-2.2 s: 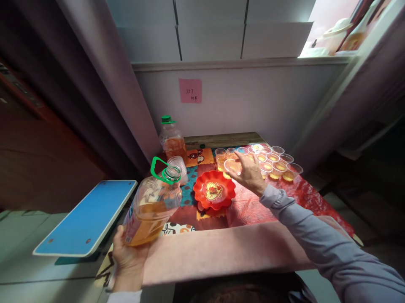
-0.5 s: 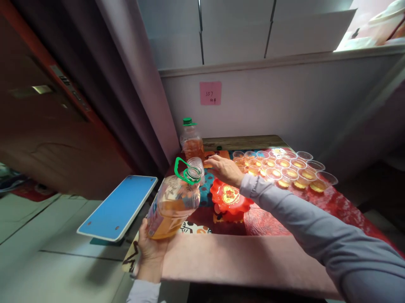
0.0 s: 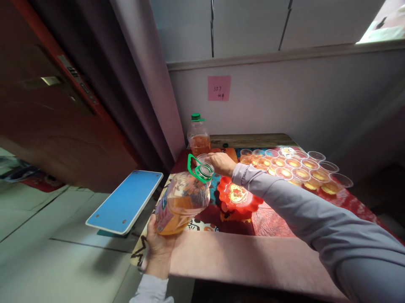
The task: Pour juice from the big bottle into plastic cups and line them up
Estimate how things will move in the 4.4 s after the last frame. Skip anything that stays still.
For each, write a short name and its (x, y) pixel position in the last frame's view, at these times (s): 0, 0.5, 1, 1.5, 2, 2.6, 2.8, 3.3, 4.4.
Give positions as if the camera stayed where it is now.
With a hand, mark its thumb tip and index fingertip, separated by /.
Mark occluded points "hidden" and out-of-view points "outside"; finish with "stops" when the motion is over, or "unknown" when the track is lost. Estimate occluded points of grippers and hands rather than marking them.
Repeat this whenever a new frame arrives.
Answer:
big open juice bottle with green handle: (180, 202) (181, 201) (179, 201) (179, 201) (178, 203) (189, 200) (190, 200) (189, 199) (192, 196)
clear plastic cup: (204, 162) (226, 150) (238, 189) (238, 188) stops
left hand: (155, 212)/(166, 204) (154, 212)/(167, 203) (156, 210)/(168, 202) (155, 211)/(165, 202) (156, 212)/(166, 202) (160, 207)/(165, 201) (159, 205)/(159, 201) (157, 199)/(156, 193) (161, 189)/(155, 186)
right hand: (208, 163)/(207, 167) (230, 156)/(229, 156) (244, 190)/(240, 189) (243, 190)/(242, 176) (233, 192)/(237, 175) (219, 204)/(215, 182) (219, 209)/(218, 182) (221, 211)/(220, 182) (227, 203)/(221, 182)

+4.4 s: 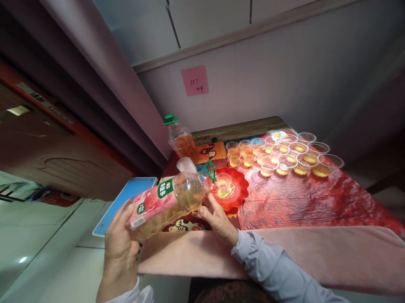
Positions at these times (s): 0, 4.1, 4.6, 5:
right hand: (198, 210)/(202, 184) (202, 203)/(200, 189) stops

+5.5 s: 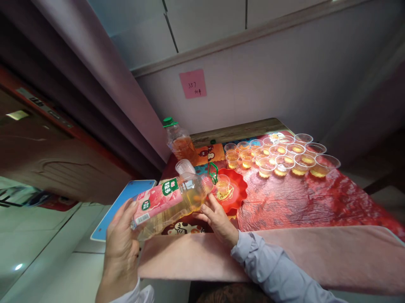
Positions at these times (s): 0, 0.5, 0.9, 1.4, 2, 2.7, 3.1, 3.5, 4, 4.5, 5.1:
big open juice bottle with green handle: (171, 205) (173, 205) (171, 206) (168, 209) (165, 208) stops
clear plastic cup: (223, 185) (223, 185) (223, 185) (223, 185) (223, 185) (216, 192) (216, 193) (214, 188) (247, 166) (248, 170) (247, 171)
red scalloped bowl: (227, 190) (227, 190) (227, 190) (227, 190) (225, 191) (215, 198) stops
left hand: (140, 201)/(135, 199) (140, 204)/(138, 200) (145, 214)/(151, 208) (141, 222)/(151, 214) (139, 222)/(153, 210) stops
right hand: (200, 204)/(199, 188) (201, 205)/(203, 185) (194, 218)/(196, 191) (190, 227)/(189, 201) (242, 189)/(243, 183) (221, 193)/(227, 174) (213, 195)/(214, 179) (212, 194)/(211, 173) (243, 168)/(246, 147) (247, 171)/(249, 151) (238, 175)/(241, 163)

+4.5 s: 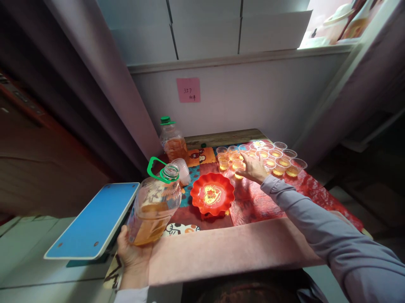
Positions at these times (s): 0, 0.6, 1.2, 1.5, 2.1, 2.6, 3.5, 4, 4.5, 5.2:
big open juice bottle with green handle: (153, 210) (153, 210) (154, 209) (154, 210) (156, 210) (156, 211) (154, 208) (153, 209) (153, 209) (165, 208)
clear plastic cup: hidden hidden (180, 170) (180, 170) (179, 167) (180, 166) (210, 182) stops
right hand: (237, 171)/(239, 153) (231, 174)/(234, 163) (232, 186)/(230, 182) (230, 182)/(230, 178) (181, 169)/(180, 170) (184, 168)/(183, 170) (214, 184)/(216, 185) (217, 189)/(216, 173) (215, 188)/(216, 171) (185, 205)/(188, 183)

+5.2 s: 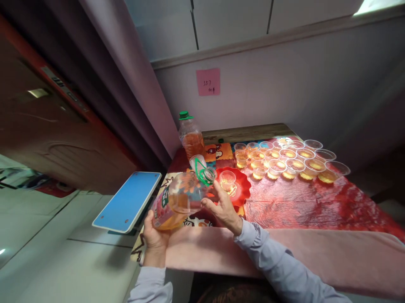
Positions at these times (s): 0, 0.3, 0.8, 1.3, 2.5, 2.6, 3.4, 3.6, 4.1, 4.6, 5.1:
left hand: (151, 209)/(160, 202) (153, 206)/(158, 199) (144, 208)/(143, 200) (148, 201)/(146, 196) (156, 192)/(149, 189) (156, 191)/(149, 188) (154, 192)/(147, 189) (156, 192)/(148, 189) stops
right hand: (199, 200)/(203, 178) (206, 195)/(204, 183) (209, 194)/(206, 179) (211, 189)/(208, 180) (216, 185)/(209, 181) stops

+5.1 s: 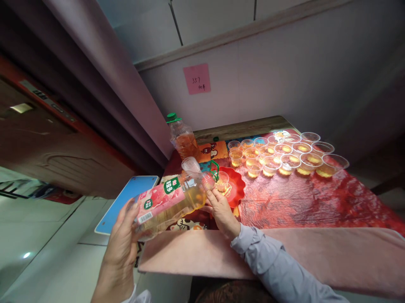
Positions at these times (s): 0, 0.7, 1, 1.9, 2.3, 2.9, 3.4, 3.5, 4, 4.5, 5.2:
big open juice bottle with green handle: (172, 203) (172, 203) (172, 203) (172, 203) (171, 203) (171, 203) (172, 203) (172, 203) (172, 203) (172, 202) (179, 199)
left hand: (144, 202)/(138, 198) (143, 202)/(137, 198) (143, 203)/(137, 198) (144, 201)/(139, 198) (144, 202)/(138, 199) (144, 202)/(138, 198) (145, 203)/(138, 198) (144, 203)/(138, 198) (144, 203)/(138, 198) (142, 202)/(139, 198) (153, 205)/(163, 198)
right hand: (206, 189)/(200, 184) (205, 189)/(200, 183) (205, 190)/(200, 186) (205, 188)/(200, 184) (205, 188)/(199, 184) (205, 188)/(200, 184) (205, 189)/(200, 184) (206, 188)/(200, 185) (205, 189)/(200, 185) (206, 189)/(200, 185) (202, 197)/(204, 183)

